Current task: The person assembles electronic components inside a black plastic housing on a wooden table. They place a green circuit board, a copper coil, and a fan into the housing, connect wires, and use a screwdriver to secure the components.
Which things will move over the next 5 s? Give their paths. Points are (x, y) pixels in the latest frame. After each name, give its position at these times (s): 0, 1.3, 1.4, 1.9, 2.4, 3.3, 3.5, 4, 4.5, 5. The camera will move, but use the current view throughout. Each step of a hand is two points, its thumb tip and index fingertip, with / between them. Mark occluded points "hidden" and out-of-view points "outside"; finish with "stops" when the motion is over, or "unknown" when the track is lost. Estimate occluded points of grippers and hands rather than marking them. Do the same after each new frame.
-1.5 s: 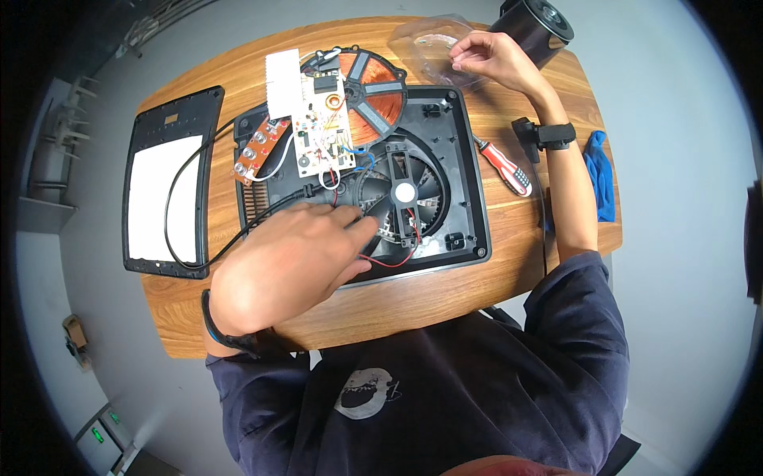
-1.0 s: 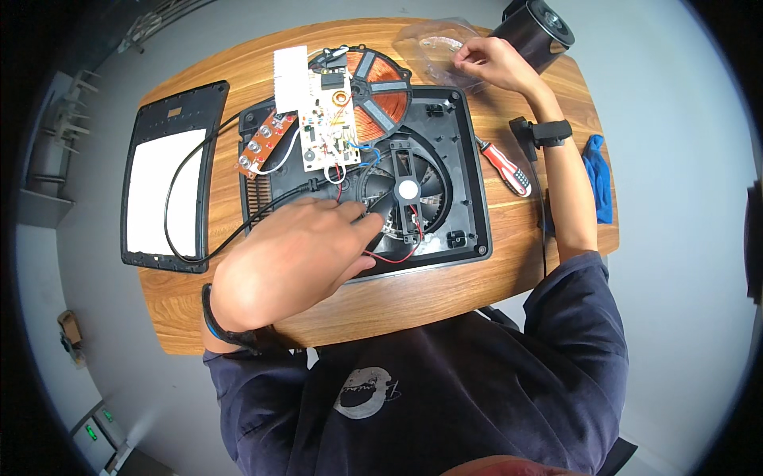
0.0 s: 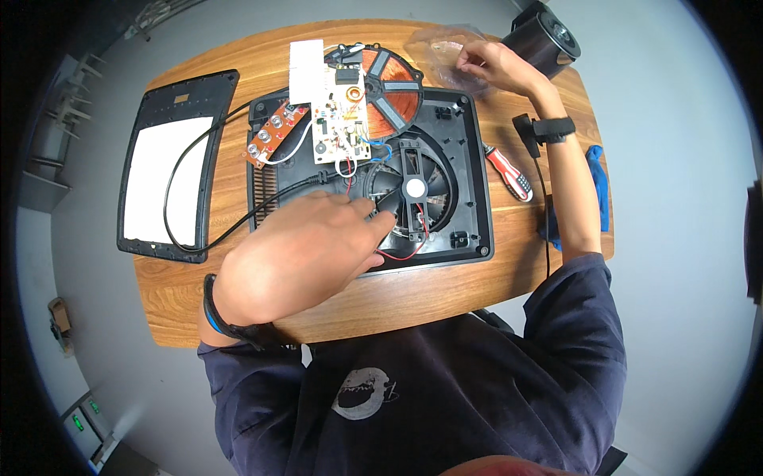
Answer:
round copper coil: (379, 90) (379, 90) (379, 90) (379, 90) (379, 90) (379, 90) (379, 90) (379, 90) (376, 93) (396, 83)
long display control board: (275, 132) (275, 132) (275, 132) (275, 132) (275, 132) (275, 132) (275, 132) (275, 132) (281, 121) (284, 115)
left hand: (374, 260)/(376, 226) (371, 260)/(377, 225) (371, 259)/(376, 225) (370, 261)/(376, 228) (377, 261)/(371, 232) (372, 263)/(372, 232) (375, 257)/(372, 230) (270, 152)/(266, 127) (274, 143)/(262, 114) (274, 138)/(262, 118)
right hand: (463, 68)/(464, 65) (441, 144)/(436, 131) (438, 145)/(435, 131) (463, 83)/(467, 81) (468, 70)/(466, 62) (459, 72)/(454, 64) (453, 62)/(449, 58) (397, 133)/(365, 70) (353, 74)/(348, 30) (391, 42)/(393, 46)

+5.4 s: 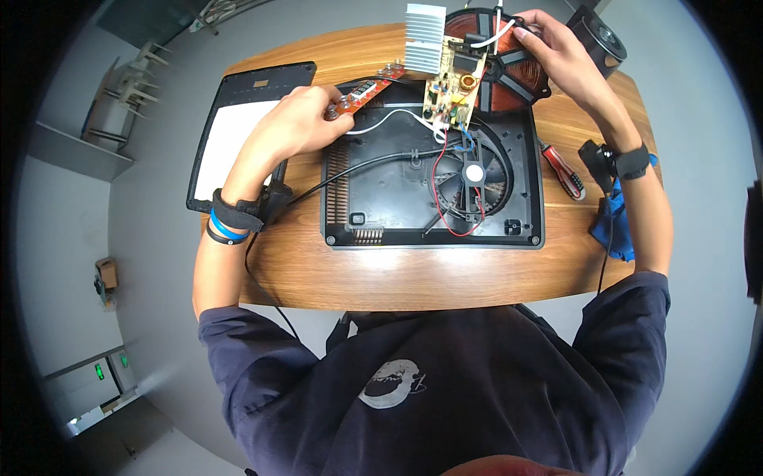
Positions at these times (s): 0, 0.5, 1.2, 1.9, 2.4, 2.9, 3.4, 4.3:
main circuit board with heatsink: (452, 81) (437, 95) (454, 150) (465, 192) (469, 158) (440, 94) (442, 115) (462, 188)
round copper coil: (498, 61) (477, 62) (474, 124) (476, 128) (493, 128) (519, 111) (517, 114) (476, 123)
long display control board: (365, 92) (372, 92) (388, 94) stops
left hand: (343, 117)/(331, 108) (432, 123)/(419, 95) (385, 160)/(408, 141) (431, 202)/(452, 185) (409, 166)/(447, 144) (408, 133)/(419, 104) (409, 148)/(423, 113) (384, 176)/(387, 157)
right hand: (516, 33)/(507, 29) (518, 66)/(514, 51) (522, 156)/(519, 138) (518, 154)/(487, 122) (540, 149)/(511, 115) (541, 140)/(523, 101) (536, 139)/(520, 104) (521, 149)/(488, 117)

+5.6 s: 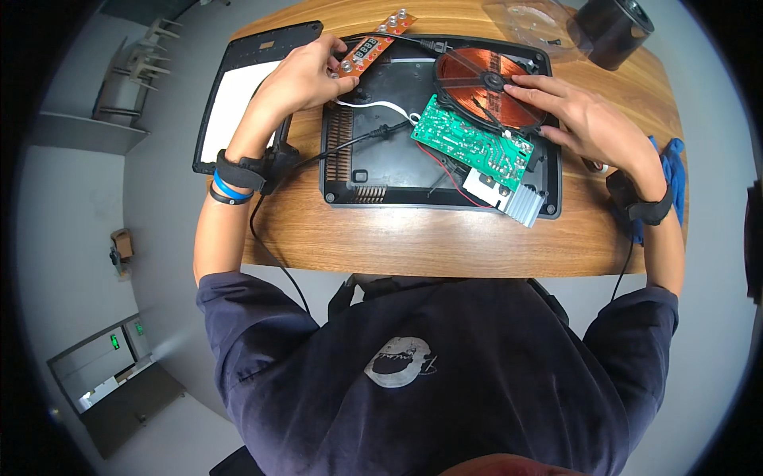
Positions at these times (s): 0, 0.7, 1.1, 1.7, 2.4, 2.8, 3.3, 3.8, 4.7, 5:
main circuit board with heatsink: (476, 146) (476, 146) (476, 146) (455, 130) (469, 125) (468, 125) stops
round copper coil: (490, 87) (485, 89) (465, 69) stops
long display control board: (368, 49) (313, 43) (315, 51) (334, 103) (337, 150) (353, 168) (356, 161) (356, 161) (355, 154) (371, 148)
black power cord with plug: (320, 156) (320, 156) (320, 156) (320, 156) (320, 156) (320, 156) (226, 113) (239, 166) (168, 142) (168, 142)
left hand: (352, 79)/(337, 48) (300, 77)/(283, 49) (311, 92)/(291, 61) (320, 126)/(321, 100) (343, 237)/(335, 166) (335, 230)/(357, 194) (333, 123)/(343, 116) (276, 69)/(288, 57) (337, 140)/(375, 115) (344, 138)/(364, 106)
right hand: (548, 128)/(513, 86) (546, 113)/(523, 78) (467, 166)/(437, 94) (473, 149)/(448, 108) (479, 135)/(460, 94) (479, 134)/(461, 94) (482, 135)/(456, 94) (479, 136)/(459, 96) (482, 137)/(456, 94) (483, 132)/(459, 87)

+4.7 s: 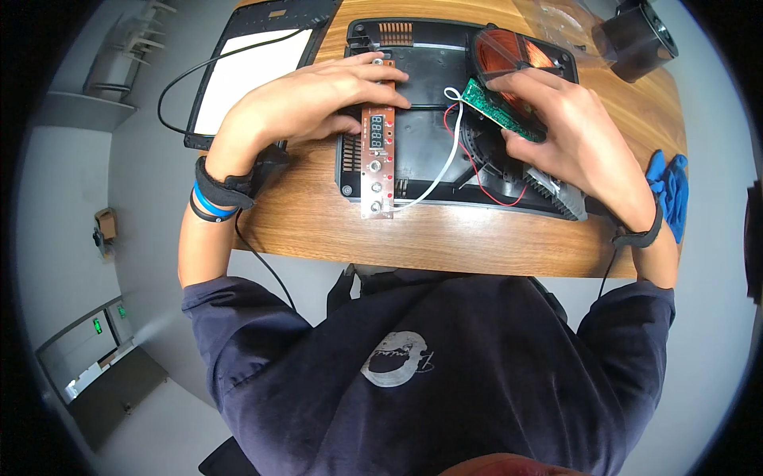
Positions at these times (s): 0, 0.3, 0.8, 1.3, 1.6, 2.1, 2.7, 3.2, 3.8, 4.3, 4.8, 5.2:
main circuit board with heatsink: (503, 115) (504, 114) (506, 113) (503, 114) (501, 117) (505, 138) stops
long display control board: (378, 136) (399, 131) (351, 92) (301, 42) (330, 28) outside (390, 75) (468, 157) (468, 187) (514, 219) (527, 204) (490, 196)
left hand: (354, 118)/(400, 96) (366, 116)/(390, 84) (313, 75)/(308, 52) (246, 26)/(232, 18) (192, 13)/outside outside (275, 102)/(280, 86) (410, 128)/(424, 114) (427, 118)/(429, 105) (418, 122)/(410, 113) (415, 107)/(409, 102) (420, 103)/(427, 107)
right hand: (517, 132)/(497, 85) (519, 127)/(500, 79) (522, 127)/(499, 75) (518, 129)/(496, 79) (512, 132)/(494, 86) (498, 124)/(491, 65) (468, 87)/(434, 37) (551, 171)/(547, 139) (538, 195)/(530, 177) (556, 194)/(554, 183) (576, 175)/(555, 163) (537, 176)/(514, 149)

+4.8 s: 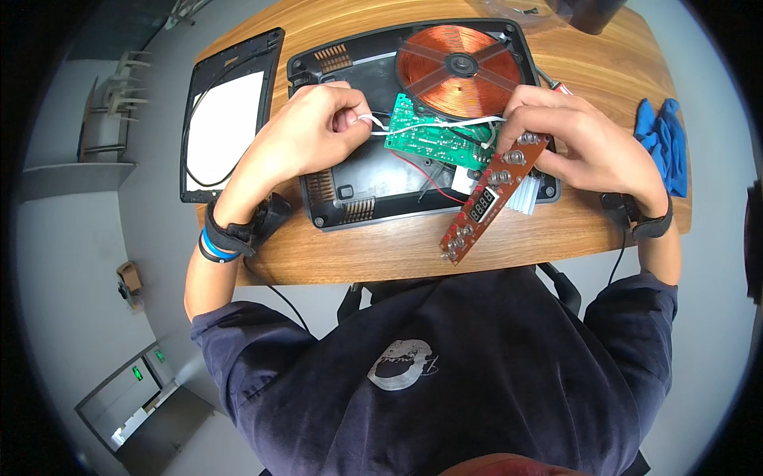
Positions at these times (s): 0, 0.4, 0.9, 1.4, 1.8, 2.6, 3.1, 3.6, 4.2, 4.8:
main circuit board with heatsink: (444, 136) (444, 136) (444, 136) (444, 136) (444, 136) (444, 136) (444, 136) (444, 136) (474, 118) (427, 66)
round copper coil: (460, 69) (460, 69) (460, 69) (460, 69) (460, 69) (460, 69) (460, 69) (474, 84) (459, 43) (360, 44)
long display control board: (489, 200) (436, 206) (365, 145) (360, 116) (310, 125) (454, 68) (542, 270) (525, 291) (521, 287) (565, 296)
left hand: (364, 127)/(359, 123) (367, 122)/(377, 123) (357, 124)/(370, 106) (347, 125)/(365, 103) (260, 121)/(289, 81) (409, 99)/(431, 62) (427, 81)/(513, 60) (416, 116)/(524, 87) (424, 101)/(503, 14) (375, 81)/outside
right hand: (542, 155)/(512, 149) (486, 171)/(452, 151) (440, 133)/(425, 112) (431, 139)/(388, 79) (396, 131)/(346, 90) (491, 111)/(457, 37) (554, 197)/(534, 172) (544, 228)/(530, 207) (538, 219)/(520, 203) (539, 233)/(530, 215)

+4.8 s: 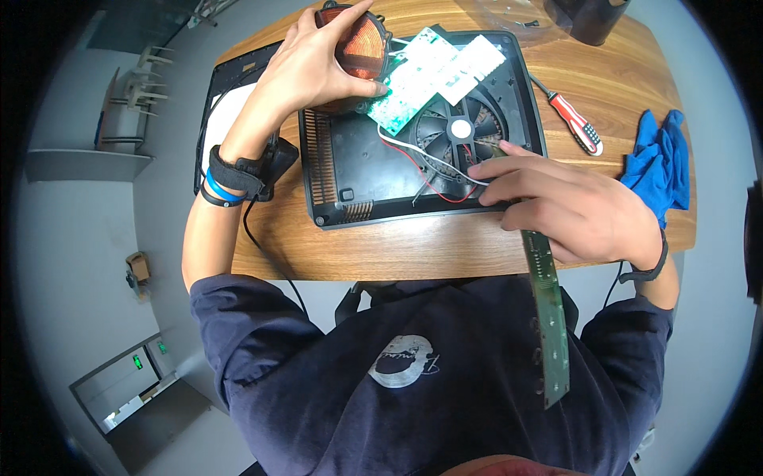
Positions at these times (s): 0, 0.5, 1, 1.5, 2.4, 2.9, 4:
main circuit board with heatsink: (423, 77) (405, 76) (382, 85) (384, 91) (358, 84) (368, 96) (371, 101)
round copper coil: (355, 57) (335, 79) (315, 103) (325, 138) (325, 138) (325, 138) (305, 134)
long display control board: (546, 300) (592, 225) (562, 68) (534, 90) (547, 91) (530, 104) (518, 93)
left hand: (376, 91)/(359, 3) (361, 99)/(341, 25) (351, 123)/(311, 56) (347, 127)/(416, 47) (339, 137)/(389, 54) (353, 147)/(393, 65) (325, 142)/(322, 76)
right hand: (523, 236)/(510, 216) (555, 186)/(542, 164) (538, 138)/(539, 83) (529, 132)/(528, 87) (542, 117)/(534, 75) (533, 125)/(524, 80) (531, 109)/(523, 64)

